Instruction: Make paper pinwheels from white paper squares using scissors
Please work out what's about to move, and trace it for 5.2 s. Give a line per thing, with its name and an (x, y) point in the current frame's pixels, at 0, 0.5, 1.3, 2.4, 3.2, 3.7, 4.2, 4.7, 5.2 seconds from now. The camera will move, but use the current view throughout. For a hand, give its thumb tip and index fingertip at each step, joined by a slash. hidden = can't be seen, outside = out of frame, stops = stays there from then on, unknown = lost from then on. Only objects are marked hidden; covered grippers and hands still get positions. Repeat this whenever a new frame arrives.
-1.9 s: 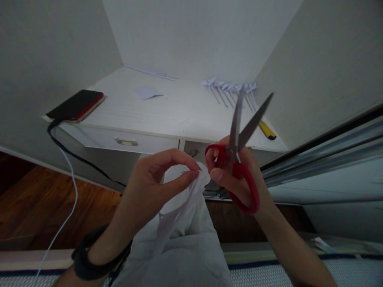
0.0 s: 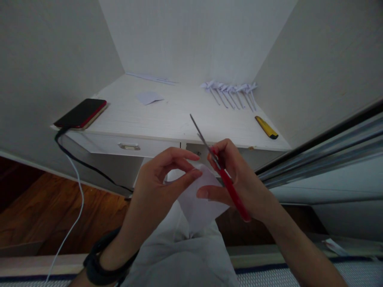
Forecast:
red-handled scissors: (219, 167) (217, 166) (230, 166) (227, 163) (221, 160) (223, 161) (238, 144) (240, 150) (244, 152)
white paper square with slits: (200, 199) (211, 204) (201, 186) (204, 208) (206, 207) (206, 206) (206, 196) (212, 215) (213, 212)
left hand: (200, 172)/(198, 165) (202, 176)/(208, 175) (188, 174)/(189, 168) (208, 180)/(206, 183) (201, 183)/(205, 187) (201, 183)/(203, 186) (203, 178)/(205, 183) (211, 183)/(206, 182) (214, 184)/(212, 188)
right hand: (194, 192)/(213, 159) (195, 185)/(209, 163) (215, 184)/(221, 165) (207, 181)/(221, 160) (204, 188)/(214, 162) (204, 186)/(217, 162) (208, 171)/(221, 156) (210, 191)/(221, 158) (214, 197)/(220, 158)

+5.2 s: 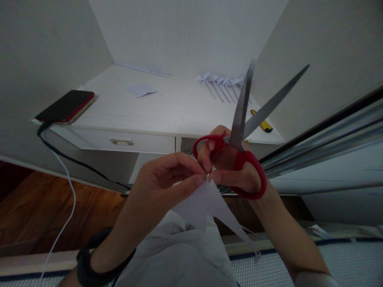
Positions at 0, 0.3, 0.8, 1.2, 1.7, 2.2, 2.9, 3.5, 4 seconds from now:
red-handled scissors: (237, 142) (249, 154) (253, 157) (256, 164) (260, 163) (256, 158) (251, 161) (212, 174) (214, 177)
white paper square with slits: (205, 204) (203, 202) (204, 206) (201, 201) (206, 212) (205, 222) (200, 218) (191, 211) (203, 220)
left hand: (207, 176)/(205, 180) (205, 175)/(202, 176) (207, 179)/(206, 182) (205, 184)/(206, 190) (200, 188)/(209, 191) (211, 190)/(214, 194) (203, 188)/(206, 193) (195, 181)/(196, 181) (199, 176)/(195, 182)
right hand: (206, 188)/(213, 149) (201, 188)/(221, 151) (205, 192)/(226, 156) (206, 195)/(223, 156) (206, 190)/(225, 158) (210, 197)/(223, 159) (199, 203)/(221, 160) (215, 179)/(217, 167) (218, 181)/(222, 170)

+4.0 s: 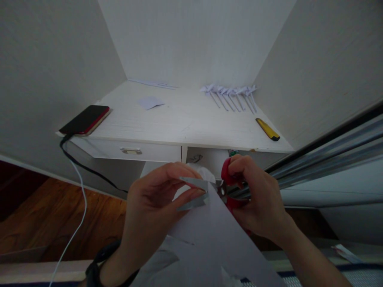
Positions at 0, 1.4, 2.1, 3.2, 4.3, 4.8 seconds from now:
red-handled scissors: (221, 190) (226, 173) (227, 163) (225, 127) stops
white paper square with slits: (212, 235) (206, 213) (210, 209) (187, 175) (194, 164) (192, 159)
left hand: (207, 190)/(204, 196) (209, 183)/(212, 179) (212, 185)/(214, 187) (180, 150)/(172, 156) (198, 161)/(192, 159) (197, 156)/(191, 156)
right hand: (226, 193)/(229, 183) (207, 197)/(221, 168) (208, 179)/(220, 168) (226, 129)/(226, 126) (213, 145)/(213, 133) (203, 160)/(196, 153)

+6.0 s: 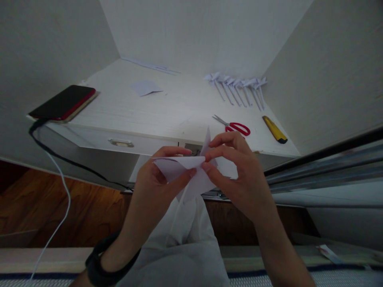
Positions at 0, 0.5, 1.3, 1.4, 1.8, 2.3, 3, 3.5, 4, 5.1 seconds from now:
white paper square with slits: (194, 171) (194, 173) (192, 165) (192, 164) (195, 166) (195, 166) (193, 162) (195, 166) stops
left hand: (196, 168)/(188, 156) (196, 171)/(186, 155) (188, 163)/(176, 149) (188, 162)/(177, 149) (190, 164)/(178, 150) (192, 164)/(179, 150) (189, 160)/(175, 145) (194, 165)/(180, 149) (196, 169)/(184, 150) (200, 170)/(186, 151)
right hand: (203, 163)/(202, 162) (202, 161)/(203, 161) (223, 154)/(221, 150) (221, 161)/(222, 154) (223, 171)/(220, 166) (220, 175)/(217, 170) (222, 162)/(226, 160) (210, 170)/(208, 172) (207, 161)/(203, 162) (205, 162)/(204, 162)

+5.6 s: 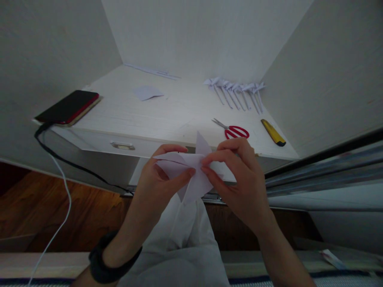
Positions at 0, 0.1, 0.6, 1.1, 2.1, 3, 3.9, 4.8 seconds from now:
left hand: (194, 170)/(185, 153) (194, 169)/(184, 153) (194, 167)/(183, 151) (196, 170)/(184, 153) (198, 173)/(187, 152) (198, 175)/(188, 153) stops
right hand: (206, 164)/(205, 165) (206, 171)/(205, 172) (196, 195)/(195, 198) (202, 171)/(201, 173) (201, 172)/(204, 173) (201, 178)/(216, 163) (204, 170)/(202, 163) (203, 172)/(202, 162)

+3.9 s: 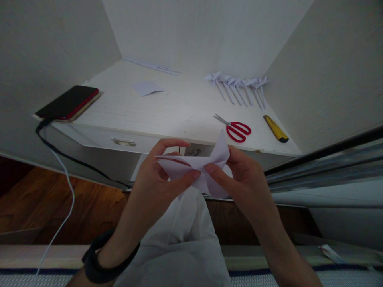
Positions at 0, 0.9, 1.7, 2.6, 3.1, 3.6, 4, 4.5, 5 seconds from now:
white paper square with slits: (200, 167) (200, 168) (202, 168) (200, 168) (201, 168) (206, 166) (213, 165) (208, 169) (205, 170)
left hand: (200, 171)/(188, 148) (201, 172)/(188, 148) (201, 171)/(188, 148) (199, 170)/(186, 148) (200, 169)/(186, 150) (184, 180)/(190, 173) (195, 180)/(210, 175) (205, 173)/(189, 161) (199, 167)/(187, 163)
right hand: (205, 165)/(203, 157) (204, 167)/(204, 157) (204, 169)/(206, 165) (203, 169)/(201, 162) (204, 168)/(201, 165) (205, 166)/(203, 164) (207, 167)/(205, 166) stops

